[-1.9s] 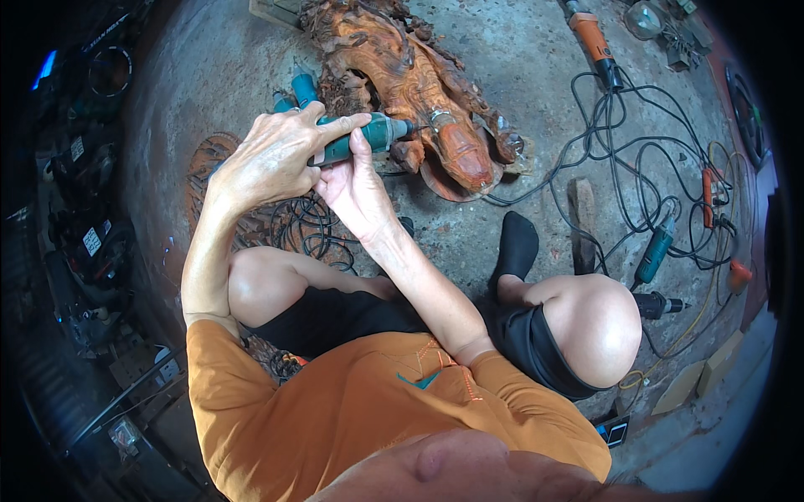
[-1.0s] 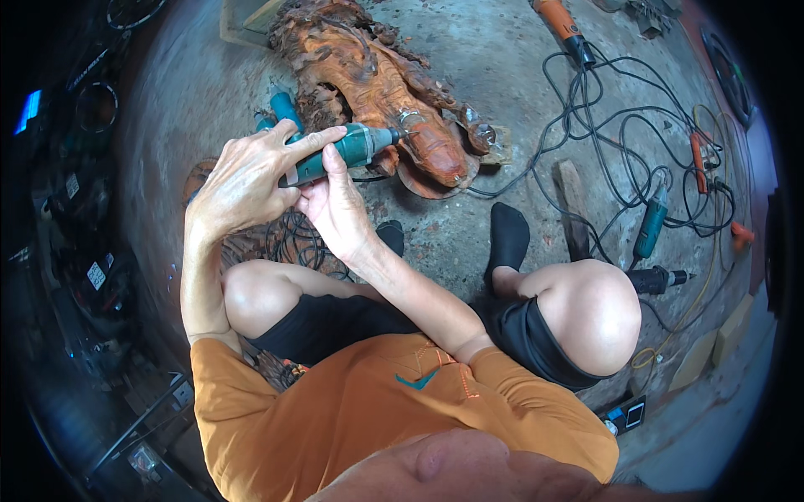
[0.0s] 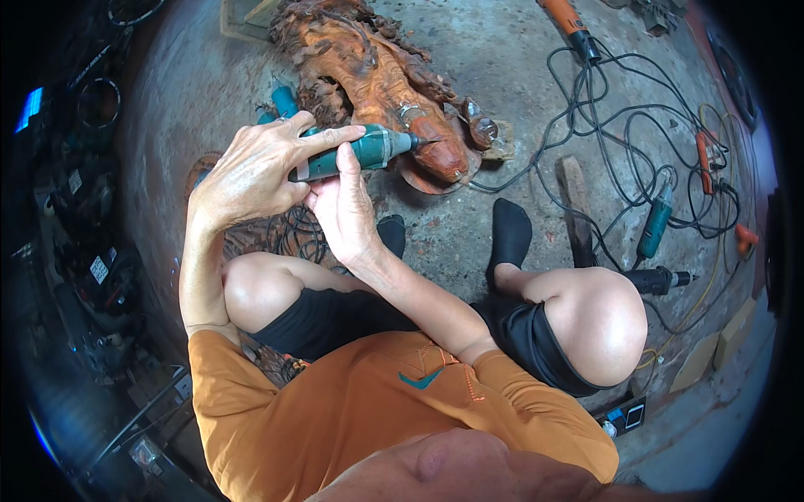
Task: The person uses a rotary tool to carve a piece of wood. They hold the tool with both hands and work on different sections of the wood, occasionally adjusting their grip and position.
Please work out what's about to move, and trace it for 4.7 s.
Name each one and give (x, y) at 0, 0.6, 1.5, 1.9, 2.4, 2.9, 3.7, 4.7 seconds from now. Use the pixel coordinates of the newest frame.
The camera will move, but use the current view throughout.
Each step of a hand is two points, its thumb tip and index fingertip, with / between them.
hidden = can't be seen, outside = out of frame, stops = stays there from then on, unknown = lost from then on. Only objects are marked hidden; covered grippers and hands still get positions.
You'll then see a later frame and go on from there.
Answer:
teal rotary carving tool: (344, 154) (330, 170) (340, 132) (366, 103) (374, 95) (392, 81) stops
left hand: (300, 185)/(359, 129) (287, 200)/(344, 143) (287, 164)/(356, 101) (309, 131)/(403, 77) (316, 108)/(401, 75) (343, 78)/(432, 64) (342, 66)/(426, 60) (347, 68)/(414, 68)
right hand: (352, 145)/(320, 137) (338, 160)/(308, 153) (350, 121)/(304, 118) (393, 88)/(328, 82) (405, 82)/(344, 71) (423, 77)/(363, 57) (424, 76)/(362, 54) (420, 80)/(361, 61)

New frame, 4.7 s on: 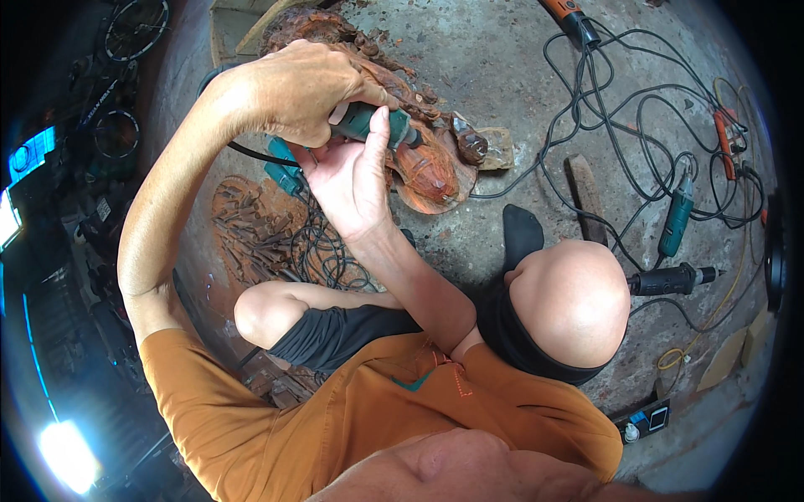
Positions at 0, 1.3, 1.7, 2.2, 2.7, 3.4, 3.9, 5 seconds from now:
teal rotary carving tool: (357, 120) (342, 125) (344, 122) (311, 151) (297, 215) (333, 257) (361, 238) (360, 219)
left hand: (309, 119)/(381, 99) (290, 137)/(364, 97) (295, 144)/(366, 94) (273, 204)/(304, 125) (292, 271)/(282, 195) (324, 303)/(327, 242) (350, 283)/(355, 229) (352, 264)/(353, 211)
right hand: (391, 110)/(334, 97) (371, 108)/(315, 101) (373, 107)/(319, 99) (312, 145)/(286, 144) (295, 218)/(291, 197) (325, 253)/(327, 245) (347, 239)/(357, 224) (345, 221)/(355, 211)

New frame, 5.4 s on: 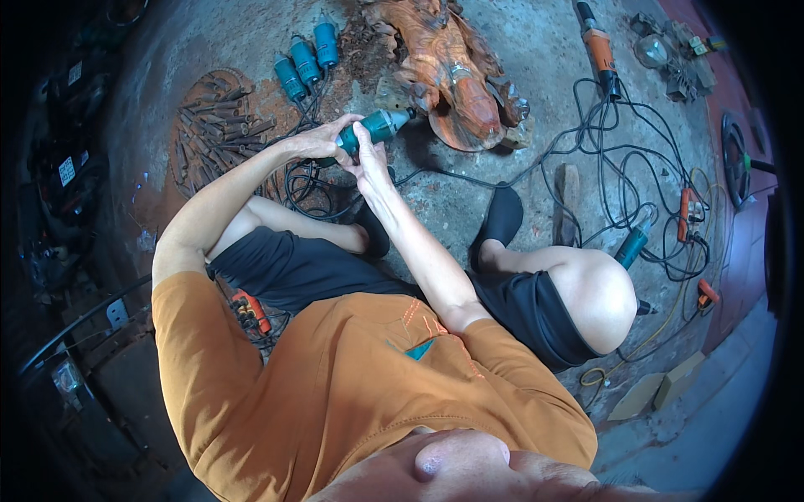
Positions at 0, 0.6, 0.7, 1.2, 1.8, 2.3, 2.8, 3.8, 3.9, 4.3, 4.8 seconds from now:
teal rotary carving tool: (371, 131) (372, 130) (371, 132) (371, 140) (366, 135) (367, 145) (365, 140) (370, 136) (370, 138) (379, 152) (376, 137)
left hand: (347, 166)/(363, 121) (347, 165)/(363, 118) (345, 168)/(364, 122) (343, 176)/(366, 129) (341, 172)/(361, 126) (338, 180)/(363, 133) (340, 177)/(361, 131) (351, 172)/(365, 125) (350, 175)/(367, 127) (348, 185)/(375, 139) (353, 172)/(370, 125)
right hand: (357, 124)/(359, 125) (359, 123)/(363, 124) (358, 125)/(362, 126) (357, 135)/(363, 134) (353, 130)/(356, 130) (351, 140)/(359, 138) (351, 137)/(357, 134) (359, 133)/(361, 132) (360, 135)/(364, 133) (365, 148)/(373, 142) (363, 133)/(364, 132)

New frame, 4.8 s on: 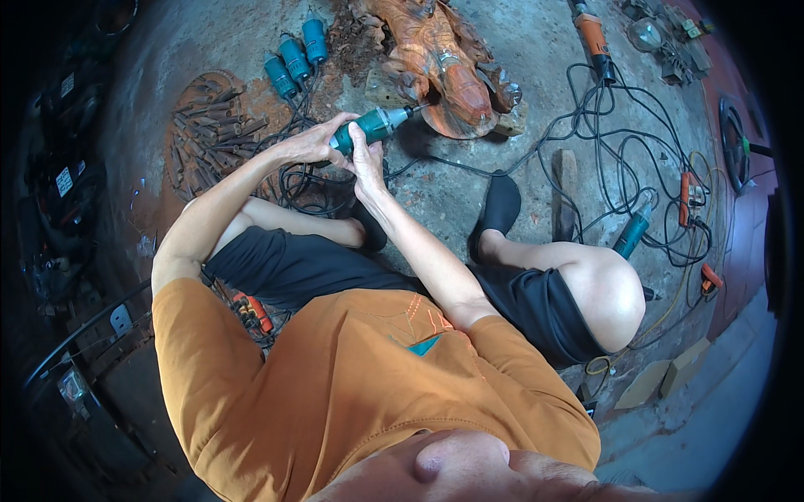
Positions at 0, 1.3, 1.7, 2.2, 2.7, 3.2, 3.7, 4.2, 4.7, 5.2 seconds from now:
teal rotary carving tool: (367, 129) (370, 127) (375, 127) (380, 141) (374, 130) (380, 139) (376, 135) (378, 138) (383, 145) (386, 145)
left hand: (345, 166)/(360, 118) (348, 165)/(363, 117) (352, 166)/(367, 117) (348, 178)/(373, 128) (348, 168)/(365, 118) (348, 179)/(373, 127) (348, 174)/(368, 124) (347, 176)/(370, 127) (348, 182)/(375, 132) (350, 182)/(378, 132)
right hand: (354, 126)/(356, 125) (359, 122)/(361, 122) (363, 124)/(362, 124) (369, 138)/(369, 134) (364, 126)/(361, 127) (368, 136)/(367, 134) (365, 133)/(366, 131) (367, 135)/(367, 132) (373, 140)/(374, 137) (375, 141)/(376, 137)

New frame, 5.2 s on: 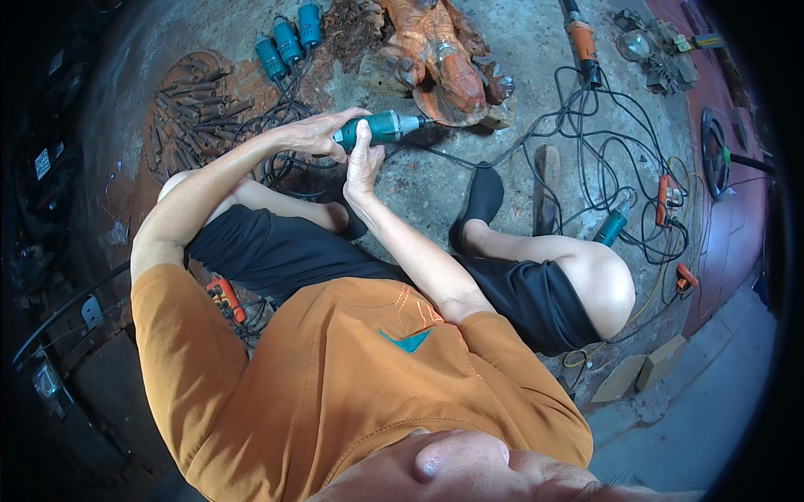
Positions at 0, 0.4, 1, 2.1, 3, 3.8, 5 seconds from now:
teal rotary carving tool: (376, 129) (378, 131) (371, 118) (356, 124) (358, 111) (364, 127) (366, 105)
left hand: (338, 164)/(368, 116) (343, 164)/(371, 116) (341, 154)/(362, 107) (327, 161)/(352, 113) (339, 150)/(350, 102) (333, 162)/(363, 118) (342, 142)/(359, 97)
right hand: (366, 124)/(365, 122) (368, 125)/(366, 123) (361, 113)/(360, 113) (342, 122)/(349, 117) (347, 107)/(347, 111) (355, 122)/(360, 120) (358, 99)/(353, 107)

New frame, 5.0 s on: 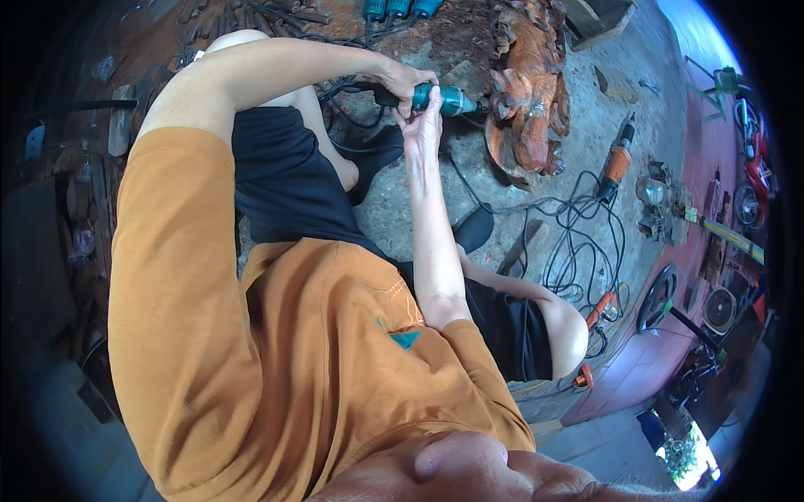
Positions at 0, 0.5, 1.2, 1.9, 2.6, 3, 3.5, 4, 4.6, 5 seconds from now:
teal rotary carving tool: (440, 99) (435, 99) (432, 101) (433, 92) (436, 97) (447, 113) (459, 123) (464, 129) (462, 134) (458, 125)
left hand: (401, 115)/(437, 88) (396, 116)/(430, 88) (396, 120)/(432, 90) (405, 112)/(430, 82) (409, 119)/(430, 83) (431, 139)/(441, 99) (442, 150)/(443, 109) (446, 155)/(447, 115) (442, 157)/(455, 116) (438, 150)/(450, 108)
right hand: (440, 91)/(422, 92) (434, 89)/(423, 90) (429, 91)/(421, 91) (434, 82)/(418, 87) (439, 89)/(423, 90) (451, 107)/(432, 105) (463, 118)/(444, 116) (469, 123)/(449, 122) (467, 127)/(448, 122) (466, 119)/(445, 115)

